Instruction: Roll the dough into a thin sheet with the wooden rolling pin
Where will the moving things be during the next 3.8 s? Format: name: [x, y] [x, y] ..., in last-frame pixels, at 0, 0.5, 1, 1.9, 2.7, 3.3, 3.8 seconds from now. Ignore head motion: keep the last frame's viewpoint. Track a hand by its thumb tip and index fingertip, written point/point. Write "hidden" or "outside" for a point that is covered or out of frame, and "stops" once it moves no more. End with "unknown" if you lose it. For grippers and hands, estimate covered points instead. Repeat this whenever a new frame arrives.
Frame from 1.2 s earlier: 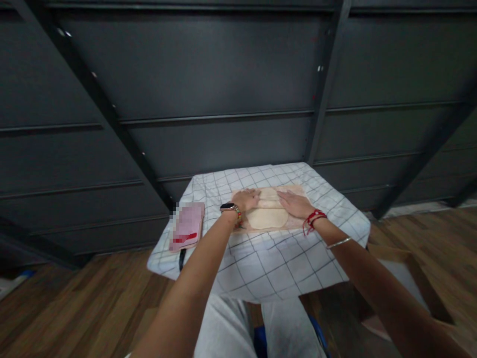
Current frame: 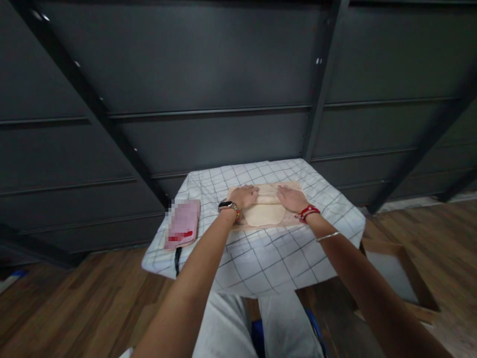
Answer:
right hand: [278, 193]/[278, 188] [277, 197]/[277, 190] [267, 184]/[267, 181] [276, 201]/[279, 198] [270, 186]/[266, 184] [273, 202]/[275, 193] [276, 196]/[273, 195]

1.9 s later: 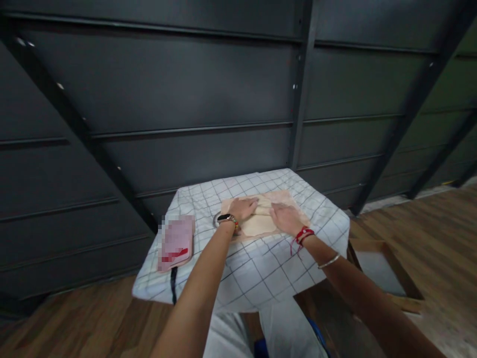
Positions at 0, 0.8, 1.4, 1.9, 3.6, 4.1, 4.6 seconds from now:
wooden rolling pin: [263, 211] [263, 207] [262, 207] [261, 209] [259, 203] [257, 199] [259, 207]
right hand: [271, 210]/[272, 207] [263, 196]/[258, 194] [267, 211]/[268, 203] [270, 205]/[266, 204] [261, 190]/[260, 190] [259, 189]/[259, 188] [263, 199]/[260, 198]

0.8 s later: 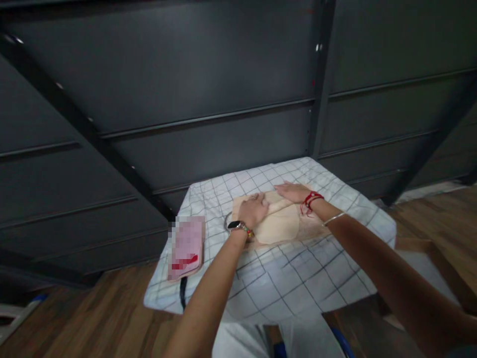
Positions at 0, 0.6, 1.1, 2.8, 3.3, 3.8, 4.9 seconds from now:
wooden rolling pin: [279, 206] [278, 205] [277, 209] [274, 201] [272, 195] [274, 205] [272, 197]
right hand: [279, 193]/[274, 190] [284, 210]/[285, 200] [288, 205]/[283, 203] [277, 186]/[275, 185] [274, 184]/[274, 182] [279, 196]/[276, 195] [274, 179]/[275, 183]

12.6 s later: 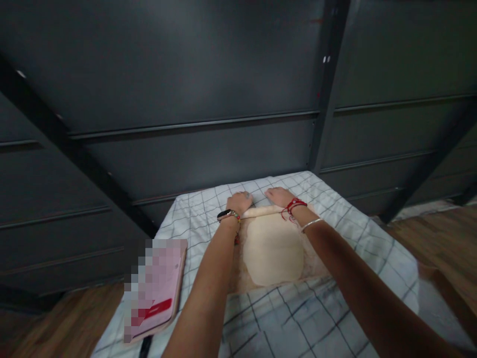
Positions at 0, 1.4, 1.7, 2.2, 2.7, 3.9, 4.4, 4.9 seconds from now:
wooden rolling pin: [263, 211] [269, 224] [266, 215] [264, 211] [267, 215] [256, 262] [249, 247] [247, 244]
left hand: [251, 197]/[248, 198] [260, 224]/[255, 213] [256, 206]/[252, 210] [251, 199]/[250, 203] [252, 210]/[250, 214] [234, 266]/[231, 246] [228, 243]/[225, 227] [230, 240]/[228, 227]

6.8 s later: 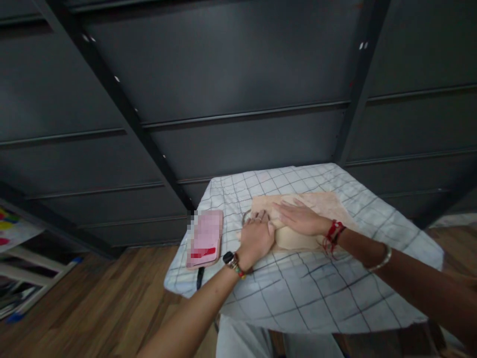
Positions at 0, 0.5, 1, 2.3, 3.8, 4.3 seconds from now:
wooden rolling pin: [279, 223] [277, 221] [276, 214] [280, 227] [274, 234] [287, 222]
left hand: [269, 218]/[267, 215] [267, 211]/[267, 206] [268, 211]/[266, 203] [272, 220]/[269, 210] unknown
right hand: [276, 214]/[269, 203] [274, 210]/[268, 199] [276, 207]/[272, 195] [284, 220]/[275, 206] [284, 265]/[276, 246] [297, 225]/[295, 215]

